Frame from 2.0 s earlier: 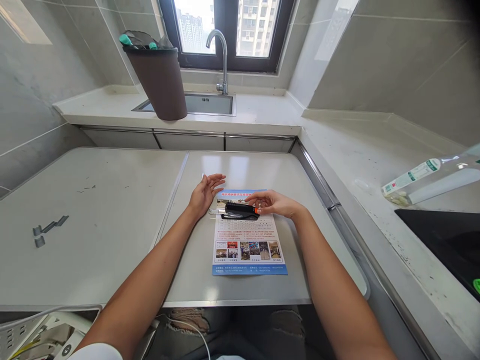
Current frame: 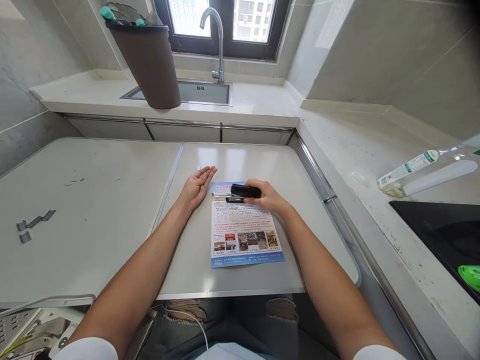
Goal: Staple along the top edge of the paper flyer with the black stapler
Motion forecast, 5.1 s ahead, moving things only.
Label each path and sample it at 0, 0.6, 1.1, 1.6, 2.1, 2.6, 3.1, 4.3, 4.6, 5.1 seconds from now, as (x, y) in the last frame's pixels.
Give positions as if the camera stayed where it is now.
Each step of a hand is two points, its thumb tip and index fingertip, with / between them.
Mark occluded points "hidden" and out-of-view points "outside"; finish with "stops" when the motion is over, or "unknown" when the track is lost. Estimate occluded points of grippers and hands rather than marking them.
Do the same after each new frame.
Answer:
black stapler: (244, 193) (244, 201) (245, 202) (243, 203) (248, 204) (248, 204) (248, 204) (244, 202) (248, 189) (245, 195)
small silver staple strip: hidden hidden (225, 186) (229, 186) (276, 171) (270, 173) stops
small silver staple strip: (198, 167) (198, 167) (198, 167) (198, 167) (198, 167) (198, 167) hidden hidden (227, 184) (229, 192)
left hand: (210, 174)/(209, 167) (219, 178)/(219, 177) (228, 188)/(226, 186) (230, 188)/(223, 185) (207, 176)/(208, 169) (213, 182)/(211, 172) (213, 182)/(209, 174) (217, 177)/(218, 178) (222, 180)/(223, 178) (232, 196)/(233, 193)
right hand: (244, 200)/(243, 193) (250, 211)/(245, 205) (245, 208)/(242, 199) (237, 200)/(226, 189) (275, 176)/(273, 171) (273, 179)/(271, 174) (273, 179)/(270, 173) (244, 210)/(240, 200) (245, 195)/(242, 189) (244, 200)/(239, 193)

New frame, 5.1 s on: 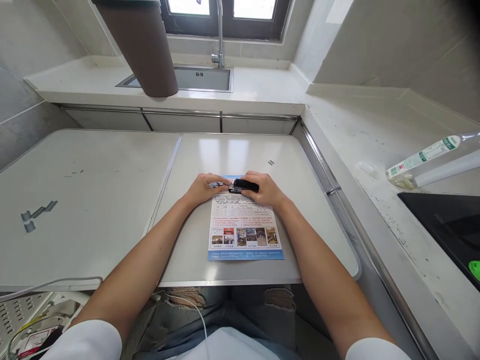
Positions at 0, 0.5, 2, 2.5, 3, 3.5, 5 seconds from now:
left hand: (230, 187)/(232, 184) (231, 189)/(233, 187) (233, 194)/(235, 195) (231, 189)/(234, 188) (232, 191)/(234, 187) (232, 190)/(235, 188) (229, 182)/(228, 175)

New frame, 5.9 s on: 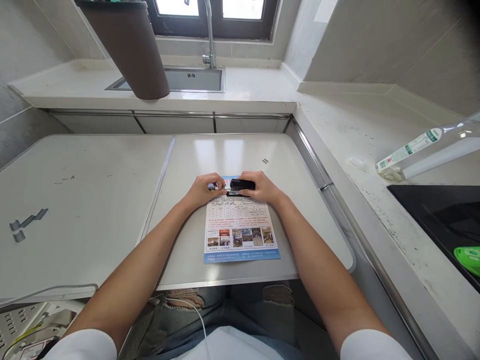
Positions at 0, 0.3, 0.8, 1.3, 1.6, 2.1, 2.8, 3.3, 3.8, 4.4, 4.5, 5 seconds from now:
black stapler: (241, 187) (241, 186) (242, 187) (232, 194) (240, 177) (263, 168) (253, 174) (251, 176) (249, 178) (255, 166) (232, 182) (265, 194)
blue and white paper flyer: (241, 218) (241, 218) (241, 218) (241, 218) (241, 218) (237, 222) (229, 221) (229, 222) (229, 222) (229, 222) (229, 221) (268, 217)
left hand: (227, 191)/(220, 191) (227, 191)/(223, 192) (220, 191)/(219, 190) (226, 198)/(221, 191) (226, 185)/(225, 183) (225, 191)/(229, 186) (222, 189)/(233, 189) (223, 189)/(233, 189) (224, 190)/(233, 189) (214, 177)/(224, 177) (207, 171)/(215, 172) (205, 170)/(210, 172)
right hand: (239, 192)/(237, 188) (239, 192)/(237, 188) (239, 192)/(237, 187) (227, 200)/(224, 194) (237, 180)/(235, 174) (264, 168)/(261, 160) (251, 174)/(241, 167) (249, 175)/(241, 170) (250, 179)/(242, 178) (256, 172)/(254, 163) (238, 186)/(236, 179) (262, 199)/(259, 188)

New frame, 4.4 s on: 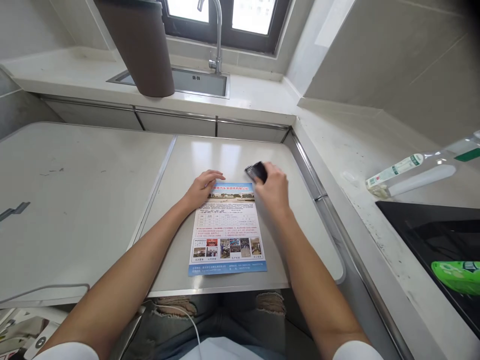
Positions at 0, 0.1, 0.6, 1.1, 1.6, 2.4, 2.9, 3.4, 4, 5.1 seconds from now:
black stapler: (257, 173) (234, 187) (265, 202) (269, 205) (228, 199) (217, 206) (233, 206) (230, 202) (236, 181) (233, 187)
blue and white paper flyer: (228, 227) (228, 226) (266, 224) (267, 222) (226, 220) (215, 225) (232, 224) (234, 224) stops
small silver staple strip: (265, 168) (265, 168) (265, 168) (264, 169) (237, 167) (189, 165) stops
left hand: (216, 181)/(225, 182) (209, 174)/(216, 176) (207, 174)/(212, 176) (197, 178)/(190, 180) (168, 164)/(161, 180) (165, 172)/(157, 179) (211, 184)/(215, 185) (210, 186)/(216, 185) (209, 186)/(217, 182) (219, 195)/(216, 191)
right hand: (257, 179)/(256, 170) (240, 191)/(238, 185) (261, 206)/(259, 195) (258, 183)/(261, 173) (217, 180)/(221, 167) (210, 184)/(216, 169) (230, 183)/(233, 171) (226, 210)/(228, 196) (239, 184)/(234, 174) (249, 188)/(234, 184)

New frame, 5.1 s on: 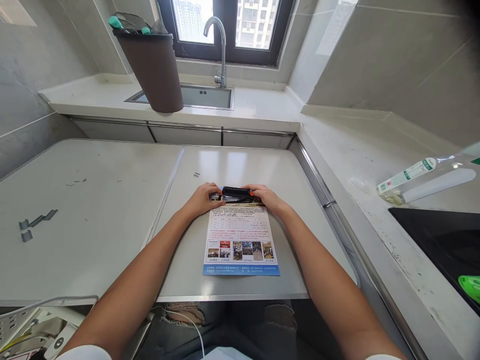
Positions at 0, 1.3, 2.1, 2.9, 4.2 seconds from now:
black stapler: (238, 194) (233, 186) (239, 200) stops
small silver staple strip: hidden hidden (210, 177) (225, 192) (236, 180)
left hand: (225, 202)/(222, 198) (211, 181)/(218, 178) (209, 175)/(209, 173) (227, 193)/(225, 191) (215, 183)/(216, 182)
right hand: (253, 195)/(239, 191) (239, 197)/(229, 198) (241, 206)/(240, 195) (233, 202)/(223, 196) (248, 188)/(238, 180)

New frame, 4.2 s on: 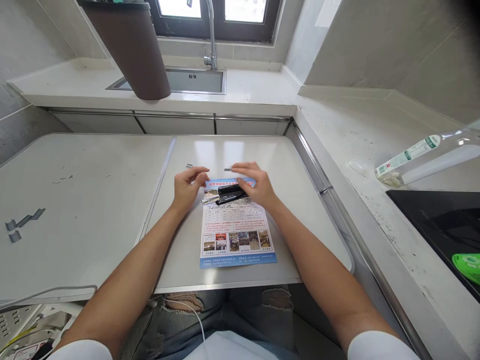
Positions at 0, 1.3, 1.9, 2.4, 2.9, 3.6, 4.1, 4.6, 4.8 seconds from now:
black stapler: (231, 193) (228, 195) (238, 183) (237, 186) (237, 186) (237, 189) (231, 192) (220, 203) (219, 204)
small silver staple strip: (189, 166) (212, 174) (214, 178) (222, 187) hidden hidden hidden hidden hidden
small silver staple strip: (227, 169) (267, 162) stops
left hand: (207, 174)/(208, 172) (212, 176)/(215, 174) (216, 179)/(217, 178) (222, 190)/(220, 187) (222, 189)/(223, 188) (221, 192)/(221, 185) (221, 191)/(219, 188) (213, 181)/(220, 181) (214, 182)/(221, 181)
right hand: (241, 177)/(230, 169) (226, 200)/(219, 186) (236, 186)/(232, 177) (237, 187)/(231, 180) (237, 188)/(231, 179) (235, 191)/(229, 183) (228, 193)/(223, 186) (220, 205)/(213, 198) (218, 207)/(211, 200)

